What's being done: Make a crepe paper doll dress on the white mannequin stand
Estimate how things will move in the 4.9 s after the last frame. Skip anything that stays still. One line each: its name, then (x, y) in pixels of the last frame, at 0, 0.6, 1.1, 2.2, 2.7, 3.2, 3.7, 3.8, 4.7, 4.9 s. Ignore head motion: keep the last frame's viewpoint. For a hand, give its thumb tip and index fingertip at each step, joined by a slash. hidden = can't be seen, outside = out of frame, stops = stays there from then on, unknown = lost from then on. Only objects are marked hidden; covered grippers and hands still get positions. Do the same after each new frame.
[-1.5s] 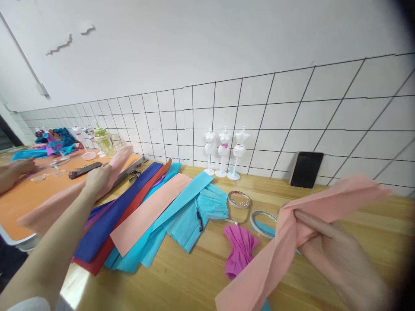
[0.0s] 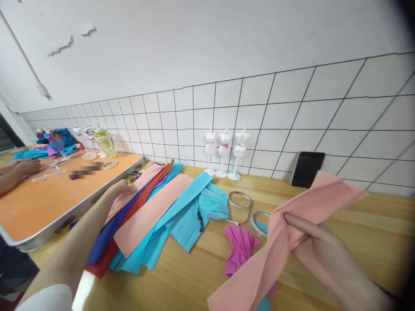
peach crepe paper strip: (279, 235) (282, 235) (277, 235) (282, 221) (276, 227) (267, 238) (264, 238) (262, 234) (249, 270) (271, 271)
dark blue crepe paper strip: (117, 221) (114, 214) (118, 174) (119, 194) (151, 194) stops
left hand: (134, 188)/(132, 186) (140, 190)/(140, 186) (128, 170)/(126, 170) (119, 183)/(118, 181) (190, 194)/(196, 184) (257, 233)/(237, 227) (248, 239)/(235, 233) (240, 228)/(232, 227) (207, 296)/(232, 271) (254, 272)/(262, 235)
right hand: (285, 213)/(285, 207) (287, 214)/(288, 208) (281, 215)/(283, 208) (293, 204)/(293, 198) unknown

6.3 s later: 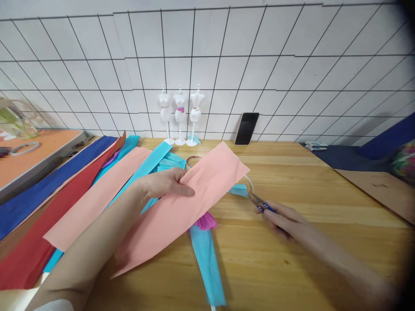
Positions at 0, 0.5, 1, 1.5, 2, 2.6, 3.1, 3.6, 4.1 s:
peach crepe paper strip: (182, 207) (180, 211) (183, 210) (193, 209) (188, 207) (190, 208) (203, 214) (199, 216) (182, 195)
blue-handled snips: (261, 205) (234, 210) (239, 188) (244, 188) (245, 184) (243, 194) (257, 188) (256, 189) (266, 190)
left hand: (195, 195)/(199, 196) (198, 194)/(198, 197) (204, 192)/(204, 196) (212, 196)/(204, 198) (204, 178)/(201, 186) (209, 182)/(207, 191) (217, 196)/(211, 200) (217, 185)/(210, 197) (190, 181)/(186, 185)
right hand: (260, 214)/(258, 216) (233, 215)/(226, 224) (218, 194)/(224, 203) (222, 192)/(228, 199) (241, 193)/(234, 195) (223, 200)/(222, 201) (232, 190)/(237, 197) (229, 191)/(238, 203) (237, 189)/(230, 197)

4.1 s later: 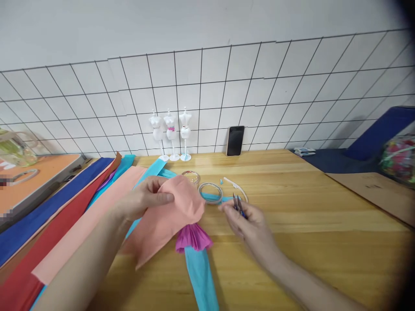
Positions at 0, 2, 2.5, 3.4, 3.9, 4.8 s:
peach crepe paper strip: (170, 216) (214, 121) (193, 232) (189, 257) stops
blue-handled snips: (239, 207) (248, 126) (229, 257) (225, 283) (226, 287) (228, 287)
right hand: (225, 205)/(221, 213) (223, 136)/(233, 145) (209, 257)/(210, 262) (204, 299)/(219, 293) (204, 296)/(217, 296) (209, 299)/(219, 293)

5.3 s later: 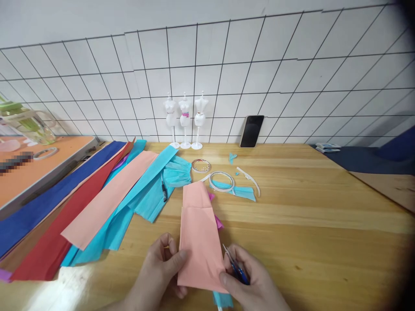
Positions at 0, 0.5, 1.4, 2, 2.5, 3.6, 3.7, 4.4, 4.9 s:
peach crepe paper strip: (200, 239) (196, 236) (196, 215) (192, 214) (191, 216) (187, 224) (186, 224) (185, 218) (180, 235)
blue-handled snips: (237, 266) (239, 240) (246, 177) (254, 195) (254, 197) (249, 211) (249, 211) (249, 206) (254, 186)
left hand: (189, 246)/(172, 255) (187, 243)/(172, 248) (203, 186)/(210, 186) (196, 187)/(204, 187) (197, 192)/(202, 194) (187, 197)/(202, 193) (188, 197)/(202, 192) (189, 202)/(194, 202) (199, 205)/(203, 205)

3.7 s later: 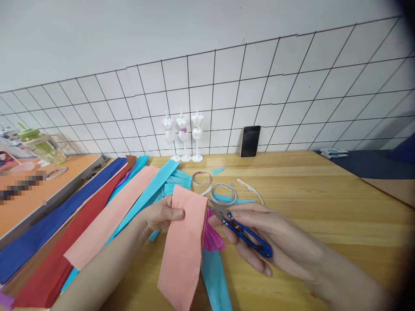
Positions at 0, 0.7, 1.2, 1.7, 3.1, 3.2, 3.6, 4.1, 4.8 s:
peach crepe paper strip: (184, 244) (183, 236) (178, 256) (221, 232) (221, 267) (219, 269) (220, 268) (224, 263) (212, 219)
blue-handled snips: (241, 230) (244, 224) (250, 202) (277, 231) outside outside outside outside (276, 179)
left hand: (184, 215)/(199, 209) (186, 219)/(192, 219) (196, 223)/(201, 222) (198, 239)/(203, 246) (200, 221)/(204, 226) (199, 222)/(202, 224) (199, 221)/(202, 219) (198, 217)/(203, 218) (171, 201)/(191, 188)
right hand: (227, 212)/(236, 242) (230, 214)/(234, 235) (239, 214)/(241, 221) (250, 236)/(254, 241) unknown

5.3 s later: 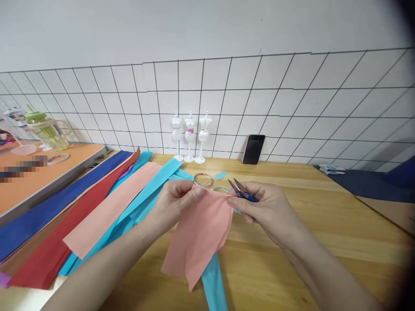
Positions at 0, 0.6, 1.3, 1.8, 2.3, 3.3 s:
peach crepe paper strip: (200, 232) (190, 233) (190, 229) (188, 222) (187, 224) (183, 221)
blue-handled snips: (243, 192) (229, 193) (237, 184) (241, 207) (241, 209) (236, 216)
left hand: (205, 187)/(195, 206) (204, 186)/(198, 206) (200, 206)/(201, 207) (192, 199)/(197, 197) (193, 205)/(197, 203) (191, 212)/(183, 216)
right hand: (226, 197)/(228, 200) (216, 199)/(219, 203) (230, 188)/(226, 192) (234, 192)/(228, 210) (231, 194)/(227, 211) (226, 202)/(223, 220)

